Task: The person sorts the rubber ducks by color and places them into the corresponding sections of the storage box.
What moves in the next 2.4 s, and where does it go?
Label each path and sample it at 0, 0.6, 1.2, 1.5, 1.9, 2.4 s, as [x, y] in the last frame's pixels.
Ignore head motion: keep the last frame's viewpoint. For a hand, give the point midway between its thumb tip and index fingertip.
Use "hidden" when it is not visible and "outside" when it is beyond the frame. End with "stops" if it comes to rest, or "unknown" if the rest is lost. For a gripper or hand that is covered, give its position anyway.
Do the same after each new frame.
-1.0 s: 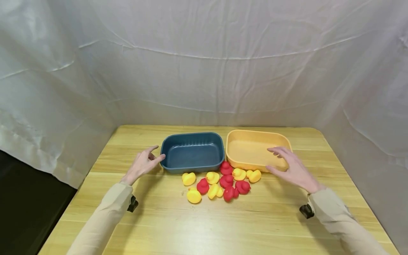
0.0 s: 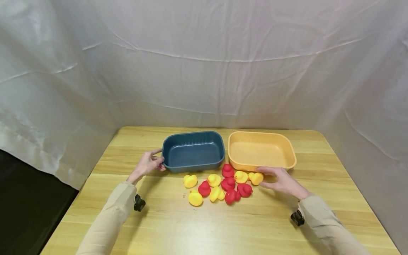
yellow rubber duck: [256, 178] [260, 182] [261, 181] [259, 175] [254, 168] [242, 156]
right hand: [258, 178] [260, 184] [260, 183] [257, 177] [253, 169] [242, 157]

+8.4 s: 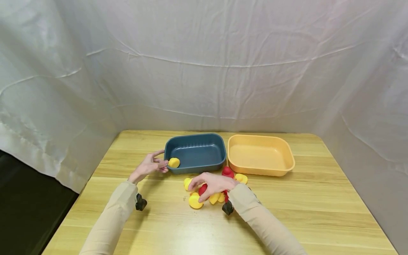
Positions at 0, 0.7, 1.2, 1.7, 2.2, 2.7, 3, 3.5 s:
yellow rubber duck: [196, 201] [195, 201] [195, 201] [192, 198] [191, 193] [186, 174] [187, 163] [189, 153]
right hand: [195, 197] [194, 201] [193, 201] [190, 197] [189, 190] [187, 170] [188, 160] [189, 150]

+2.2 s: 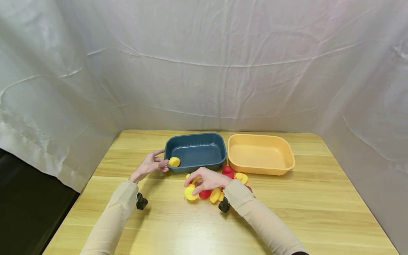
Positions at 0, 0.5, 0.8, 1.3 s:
yellow rubber duck: [191, 192] [186, 173] [187, 163] [189, 153]
right hand: [189, 189] [187, 170] [189, 159] [190, 149]

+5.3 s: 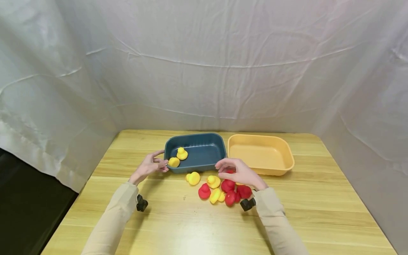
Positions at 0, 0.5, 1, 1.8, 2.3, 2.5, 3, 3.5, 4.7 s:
yellow rubber duck: [217, 196] [217, 196] [217, 196] [216, 196] [216, 196] [215, 195] [215, 188] [214, 181] [211, 159]
right hand: [218, 172] [220, 182] [216, 190] [215, 196] [215, 197] [215, 196] [215, 189] [214, 181] [209, 160]

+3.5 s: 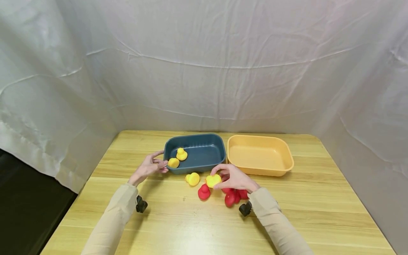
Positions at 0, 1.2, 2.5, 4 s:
yellow rubber duck: [214, 181] [210, 159] [199, 150] [191, 165]
right hand: [213, 182] [209, 161] [197, 150] [195, 153]

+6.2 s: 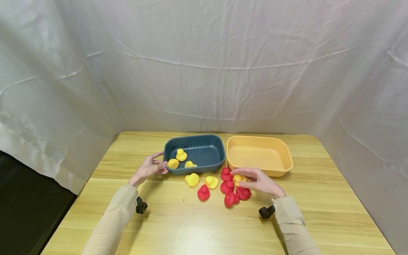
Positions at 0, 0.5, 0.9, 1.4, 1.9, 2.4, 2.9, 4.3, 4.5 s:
yellow rubber duck: [240, 180] [240, 180] [241, 181] [242, 181] [243, 182] [243, 182] [242, 180] [229, 152] [225, 150]
right hand: [237, 179] [238, 180] [240, 180] [241, 179] [241, 180] [241, 181] [240, 178] [228, 152] [224, 149]

